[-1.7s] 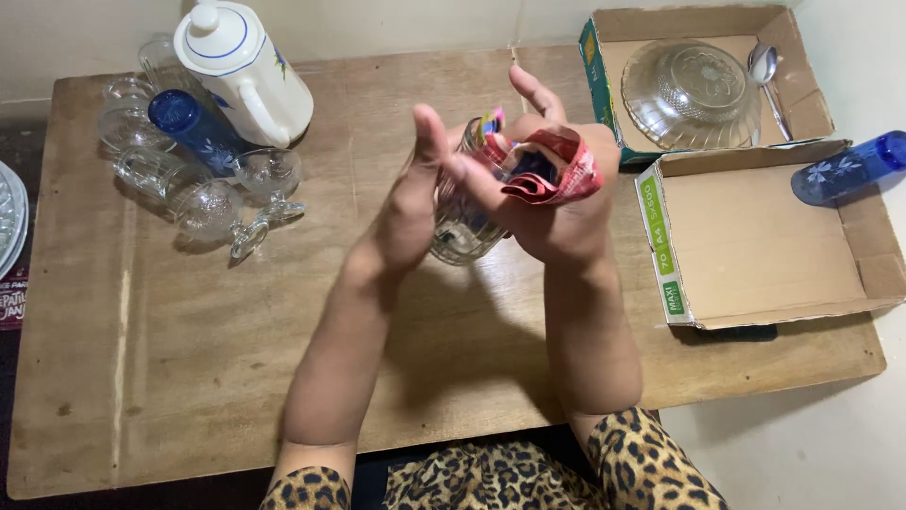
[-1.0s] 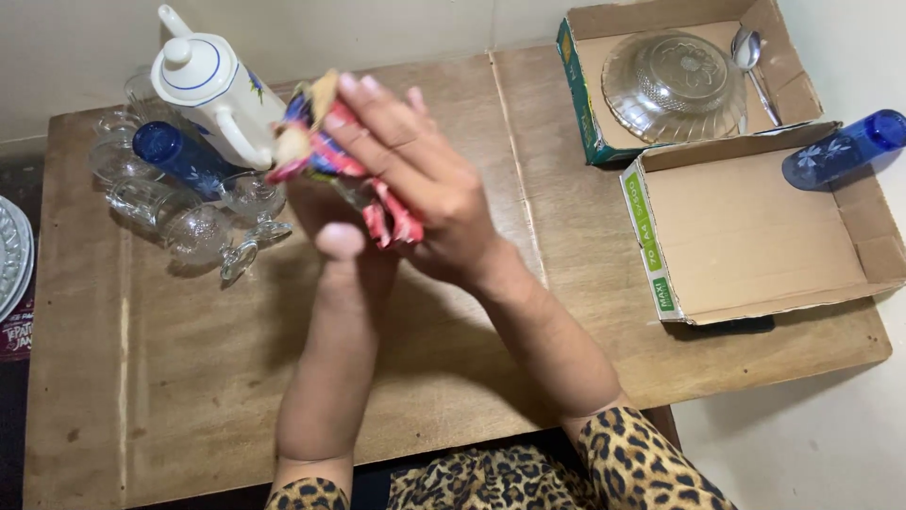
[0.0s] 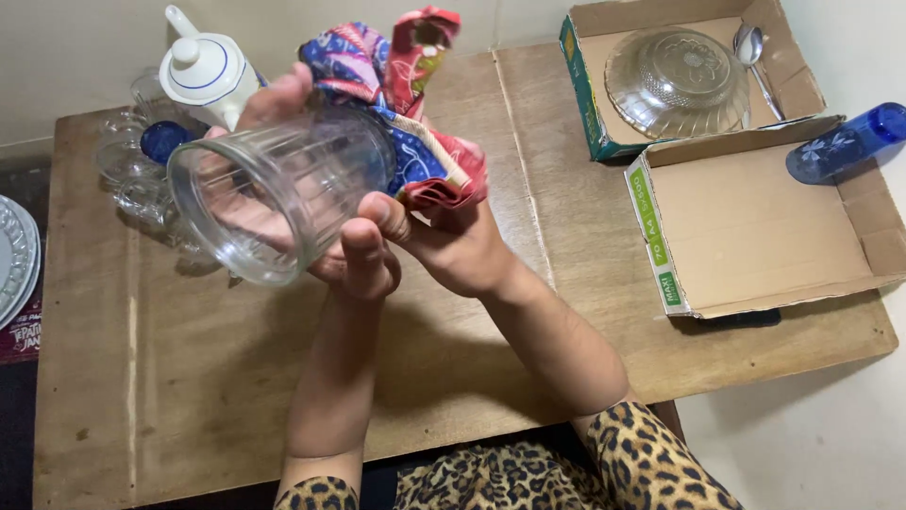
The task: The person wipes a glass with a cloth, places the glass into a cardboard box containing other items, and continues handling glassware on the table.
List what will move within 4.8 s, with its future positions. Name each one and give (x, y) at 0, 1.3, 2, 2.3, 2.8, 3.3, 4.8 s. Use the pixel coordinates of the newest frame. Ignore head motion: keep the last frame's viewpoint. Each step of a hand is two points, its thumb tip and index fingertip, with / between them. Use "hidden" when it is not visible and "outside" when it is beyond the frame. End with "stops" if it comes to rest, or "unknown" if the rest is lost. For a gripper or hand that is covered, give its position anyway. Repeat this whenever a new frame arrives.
clear ribbed glass tumbler: (280, 191) (262, 122) (487, 178) (499, 209) (509, 257) (550, 290) (816, 209)
colorful patterned cloth: (403, 113) (421, 182) (599, 132) (551, 230) (543, 252) (585, 271) (635, 286)
left hand: (361, 223)/(216, 125) (326, 176)/(198, 92) (540, 217)/(481, 126) (529, 238)/(493, 180) (538, 260)/(519, 249) (542, 278)/(551, 261) (751, 250)/(763, 195)
right hand: (373, 218)/(379, 163) (364, 199)/(387, 213) (561, 137)/(576, 110) (535, 251)/(545, 204) (507, 333)/(519, 281) (533, 315)/(559, 291) (791, 213)/(870, 195)

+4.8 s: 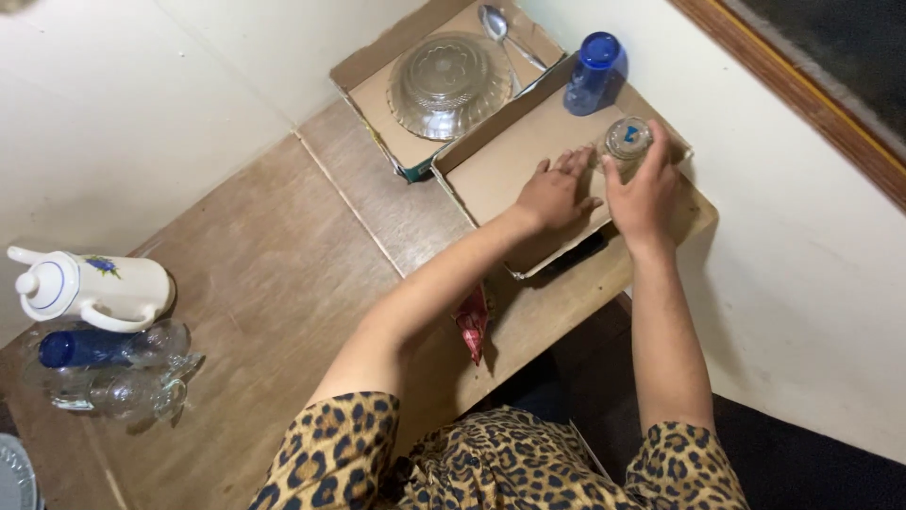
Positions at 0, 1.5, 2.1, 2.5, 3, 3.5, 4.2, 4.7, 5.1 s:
clear ribbed glass tumbler: (624, 146) (629, 96) stops
colorful patterned cloth: (471, 320) (471, 320) (471, 320) (471, 320) (419, 310) (407, 311) (319, 283) (304, 275) (301, 281)
left hand: (596, 204)/(586, 148) (597, 173)/(592, 125) (527, 198)/(529, 162) (384, 310)/(374, 284) (364, 334)/(350, 309) (363, 338)/(350, 313) (315, 315)/(291, 296) (312, 340)/(286, 319) (304, 374)/(276, 354)
right hand: (603, 163)/(646, 122) (608, 158)/(631, 129) (647, 151)/(643, 142) (463, 299)/(444, 285) (418, 338)/(408, 290) (403, 346)/(395, 298) (323, 324)/(306, 281) (308, 317)/(290, 276) (307, 322)/(285, 283)

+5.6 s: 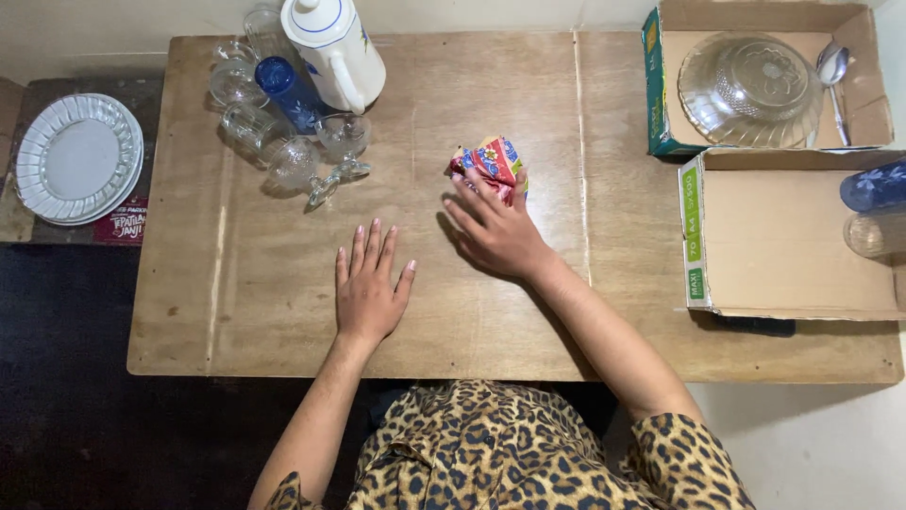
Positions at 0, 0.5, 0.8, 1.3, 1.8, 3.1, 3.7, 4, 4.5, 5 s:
colorful patterned cloth: (488, 169) (491, 195) stops
clear stemmed dessert glass: (234, 75) (234, 75) (234, 75) hidden hidden (231, 105) (219, 94) (177, 91) (316, 222) (452, 228)
left hand: (413, 266)/(394, 230) (390, 294)/(366, 258) (364, 305)/(338, 270) (302, 300)/(271, 270) (272, 263)/(238, 232) (234, 120)/(208, 89) (210, 111)/(212, 83) (158, 114)/(161, 85) (283, 212)/(290, 197) (431, 208)/(435, 196)
right hand: (452, 230)/(443, 203) (417, 289)/(397, 262) (398, 305)/(382, 268) (361, 318)/(350, 274) (312, 309)/(290, 263) (261, 179)/(224, 138) (238, 156)/(203, 120) (260, 172)/(229, 134) (340, 244)/(329, 181) (493, 227)/(478, 190)

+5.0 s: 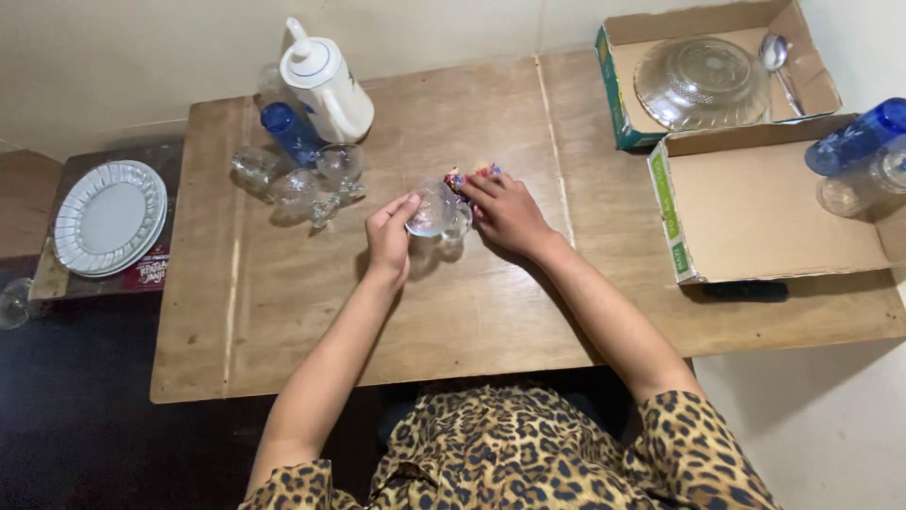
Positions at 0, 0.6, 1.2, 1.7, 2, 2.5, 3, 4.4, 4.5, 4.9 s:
colorful patterned cloth: (471, 181) (533, 138) (548, 143) (554, 150) (541, 149) (547, 137) (549, 185) (538, 151) stops
clear stemmed dessert glass: (437, 213) (503, 166) (519, 173) (515, 166) (510, 165) (531, 168) (511, 144) (529, 171) (528, 172) (519, 169)
left hand: (417, 197)/(420, 188) (494, 154)/(495, 143) (512, 158)/(517, 144) (489, 155)/(501, 147) (470, 152)/(504, 142) (500, 154)/(527, 136) (544, 159)/(494, 130) (546, 192)/(526, 134) (546, 192)/(528, 136) (539, 192)/(519, 136)
right hand: (478, 216)/(460, 183) (539, 142)/(547, 122) (532, 147)/(539, 143) (549, 138)/(554, 120) (546, 150)/(541, 135) (526, 138)/(535, 132) (539, 154)/(541, 162) (547, 154)/(534, 147) (537, 157)/(529, 143) (528, 163)/(527, 161)

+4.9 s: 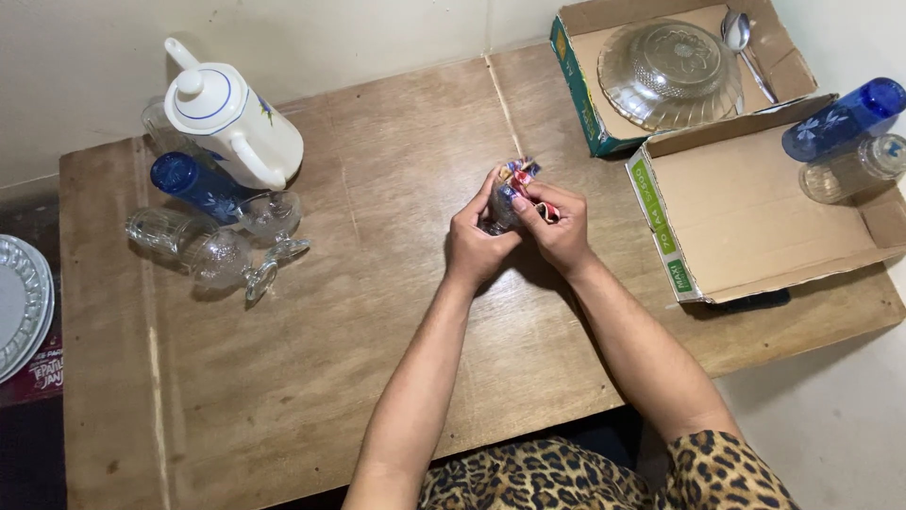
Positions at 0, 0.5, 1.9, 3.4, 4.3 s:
colorful patterned cloth: (518, 188) (545, 202) (518, 171) (516, 205) (502, 209)
clear stemmed dessert glass: (504, 207) (517, 215) (498, 198) (492, 204) (474, 203)
left hand: (530, 231)/(498, 170) (548, 248)/(523, 179) (531, 215)/(485, 171) (485, 199)/(472, 176) (457, 196)/(439, 183)
right hand: (515, 202)/(511, 197) (515, 205)/(534, 206) (543, 178)/(523, 166) (529, 196)/(499, 188) (522, 209)/(488, 197)

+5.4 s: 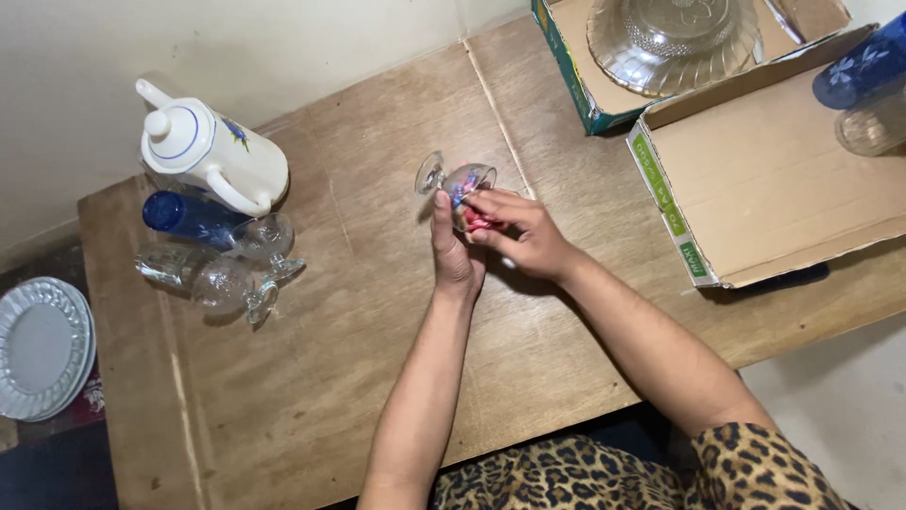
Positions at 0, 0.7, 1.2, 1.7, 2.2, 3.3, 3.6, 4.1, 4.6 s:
colorful patterned cloth: (474, 208) (541, 182) (556, 214) (486, 177) (493, 208) (513, 185) (501, 192) (504, 188) (501, 177)
clear stemmed dessert glass: (459, 187) (472, 195) (527, 218) (461, 190) (473, 213) (474, 207) (470, 205) (473, 188) (472, 179)
left hand: (440, 196)/(458, 175) (457, 187)/(481, 174) (510, 203)/(529, 204) (479, 187)/(450, 177) (421, 196)/(440, 170) (473, 215)/(442, 160) (471, 211)/(446, 159) (478, 189)/(461, 151) (474, 179)/(460, 145)
right hand: (471, 237)/(463, 203) (555, 152)/(542, 137) (568, 141)/(551, 123) (492, 186)/(494, 157) (472, 195)/(470, 163) (550, 146)/(512, 126) (513, 176)/(489, 139) (473, 186)/(480, 161) (474, 173)/(482, 152)

